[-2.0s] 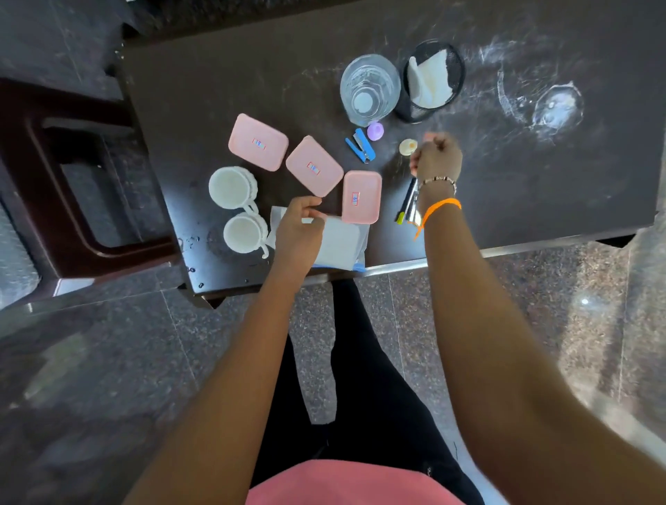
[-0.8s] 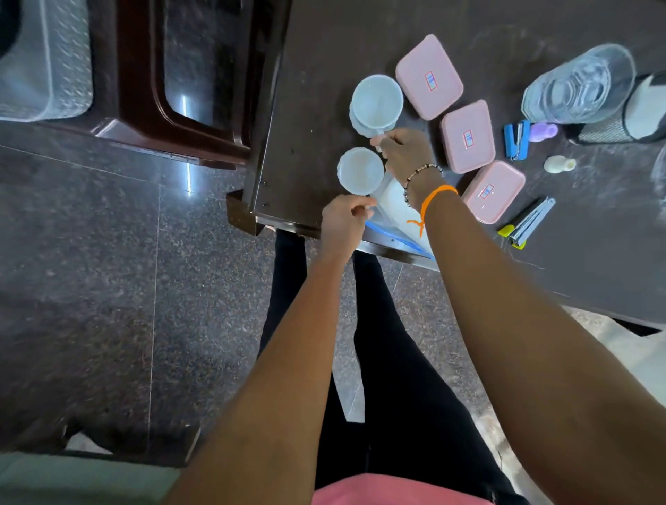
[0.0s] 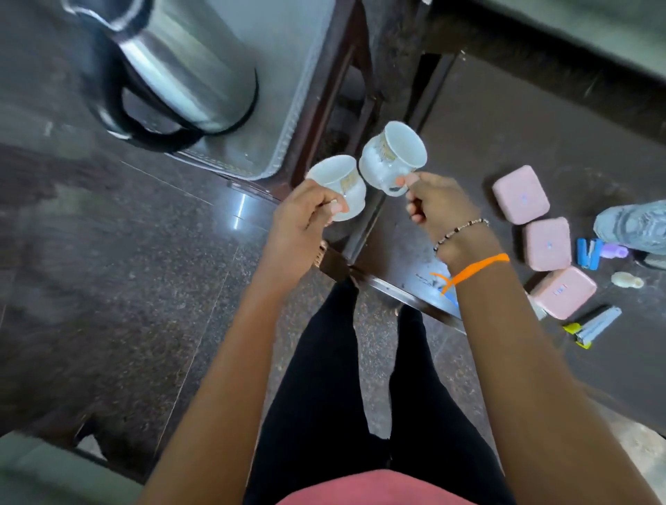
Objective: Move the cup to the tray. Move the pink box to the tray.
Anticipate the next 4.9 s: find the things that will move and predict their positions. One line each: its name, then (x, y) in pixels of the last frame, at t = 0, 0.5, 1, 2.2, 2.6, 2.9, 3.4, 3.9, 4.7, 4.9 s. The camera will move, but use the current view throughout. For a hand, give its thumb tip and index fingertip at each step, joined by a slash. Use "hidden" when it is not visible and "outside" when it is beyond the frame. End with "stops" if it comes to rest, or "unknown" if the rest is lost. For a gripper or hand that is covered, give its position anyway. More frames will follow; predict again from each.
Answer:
white cup: (392, 156) (267, 65) (266, 82) hidden hidden (274, 81) stops
white cup: (338, 184) (235, 119) (245, 134) hidden hidden (259, 132) stops
pink box: (520, 195) (520, 195) (520, 195) (520, 195) (512, 191) (458, 190) (309, 99) (289, 17) hidden hidden
pink box: (547, 244) (547, 244) (547, 244) (547, 244) (529, 239) (505, 232) (363, 127) (327, 33) (298, 25) (295, 10)
left hand: (331, 206)/(339, 209) (229, 147)/(242, 145) (239, 161)/(254, 159) (504, 227)/(517, 218) (498, 206)/(491, 201) (440, 198)/(437, 188) (279, 106)/(277, 95) (245, 3)/outside (261, 35)/(280, 26) (275, 15)/outside
right hand: (407, 188)/(397, 188) (268, 94)/(260, 107) (276, 107)/(282, 108) (558, 254)/(576, 233) (561, 249)/(554, 236) (538, 234)/(529, 222) (386, 122)/(378, 113) (339, 38)/(340, 30) (324, 37)/(316, 29) (344, 63)/(332, 49)

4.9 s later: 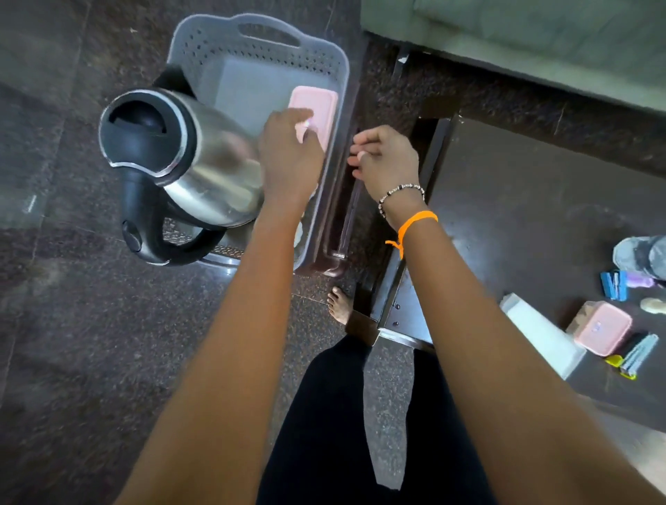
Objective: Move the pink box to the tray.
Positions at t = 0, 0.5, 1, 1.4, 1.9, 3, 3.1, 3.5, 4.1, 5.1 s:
pink box: (600, 327) (600, 327) (600, 327) (597, 328) (556, 300) (278, 74) (280, 76) (276, 95) (261, 98) (268, 106)
silver and yellow stapler: (635, 355) (635, 355) (635, 355) (634, 350) (601, 328) (368, 144) (363, 125) (310, 49) (301, 84) (320, 87)
left hand: (305, 129)/(307, 111) (534, 296)/(539, 295) (596, 340)/(577, 323) (585, 338)/(576, 322) (527, 311)/(545, 306) (246, 78)/(227, 60) (249, 87)/(229, 71) (256, 105)/(238, 89) (276, 121)/(276, 113) (474, 290)/(487, 287)
right hand: (371, 159)/(356, 146) (551, 309)/(540, 297) (657, 365)/(663, 364) (628, 358)/(644, 357) (605, 333)/(596, 331) (372, 139)/(371, 133) (363, 123)/(366, 116) (313, 61)/(317, 45) (323, 72)/(320, 69) (514, 293)/(501, 281)

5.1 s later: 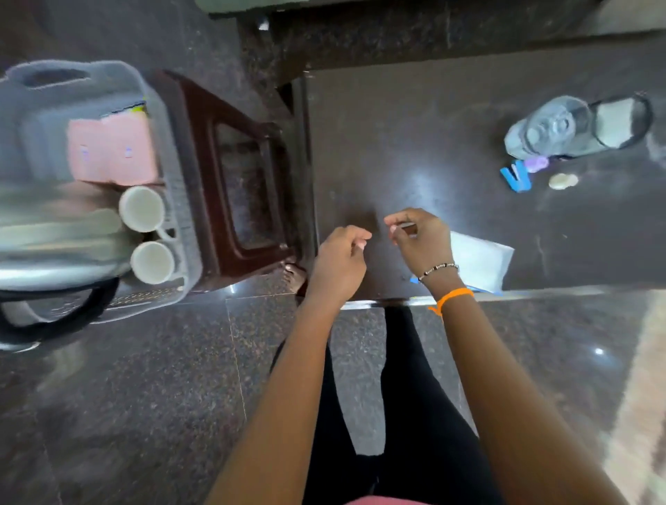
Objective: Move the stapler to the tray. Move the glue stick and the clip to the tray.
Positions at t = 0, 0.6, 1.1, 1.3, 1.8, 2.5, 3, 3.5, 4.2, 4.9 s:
blue stapler-like clip: (515, 176) (515, 176) (513, 173) (506, 176) (436, 213) (85, 173) (33, 107) (48, 125) (67, 147) (67, 147)
white glue stick: (563, 181) (563, 181) (547, 196) (542, 198) (474, 216) (197, 160) (118, 94) (96, 103) stops
left hand: (355, 244)/(370, 236) (504, 224)/(517, 191) (522, 202)/(524, 186) (509, 196)/(511, 189) (435, 232)/(446, 229) (93, 215)/(91, 180) (40, 126)/(41, 122) (56, 129)/(62, 124) (203, 193)/(211, 166) (476, 221)/(490, 217)
right hand: (399, 230)/(385, 223) (575, 207)/(575, 183) (572, 208)/(551, 193) (564, 207)/(546, 193) (496, 223)/(484, 214) (192, 174)/(173, 160) (110, 100)/(87, 90) (114, 92)/(96, 88) (265, 171)/(250, 165) (533, 200)/(534, 181)

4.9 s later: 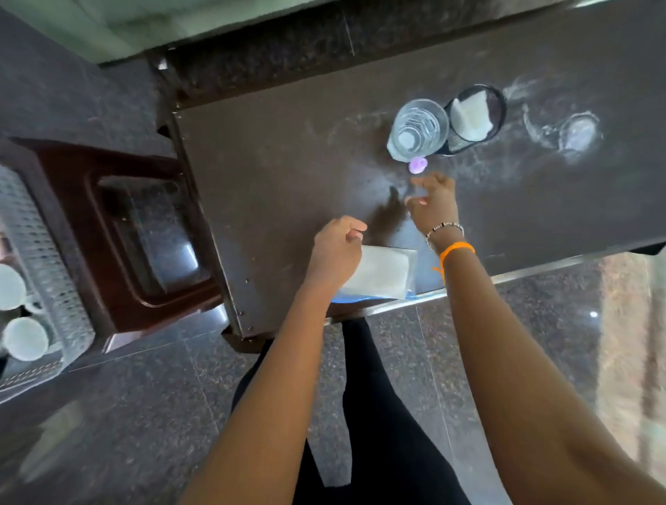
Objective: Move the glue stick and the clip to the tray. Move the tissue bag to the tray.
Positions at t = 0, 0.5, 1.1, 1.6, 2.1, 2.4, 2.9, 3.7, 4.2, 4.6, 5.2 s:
small purple bottle: (417, 165) (392, 188) (107, 217) outside outside stops
clear tissue bag: (375, 274) (375, 274) (375, 274) (375, 274) (375, 274) (375, 274) (375, 274) (375, 274) (354, 278) (266, 267) (141, 257)
left hand: (349, 238)/(366, 230) (329, 231)/(345, 223) (38, 286)/(28, 272) outside outside outside outside (270, 285)/(283, 278) (320, 296)/(304, 269) (231, 283)/(226, 272) (118, 310)/(108, 274)
right hand: (411, 204)/(412, 184) (391, 200)/(387, 186) (87, 229)/(64, 224) outside outside outside outside (346, 273)/(338, 249) (371, 267)/(363, 260) (279, 244)/(288, 215) (164, 266)/(158, 245)

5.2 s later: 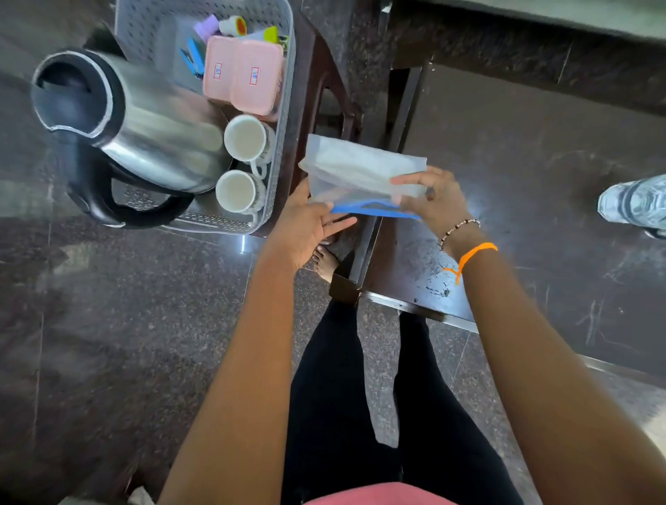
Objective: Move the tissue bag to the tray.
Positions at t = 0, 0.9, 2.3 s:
clear tissue bag: (364, 177) (346, 160) (184, 32)
left hand: (333, 212)/(334, 176) (290, 164)/(291, 154) (229, 131)/(232, 101)
right hand: (390, 197)/(392, 176) (398, 174)/(407, 138) (234, 31)/(223, 27)

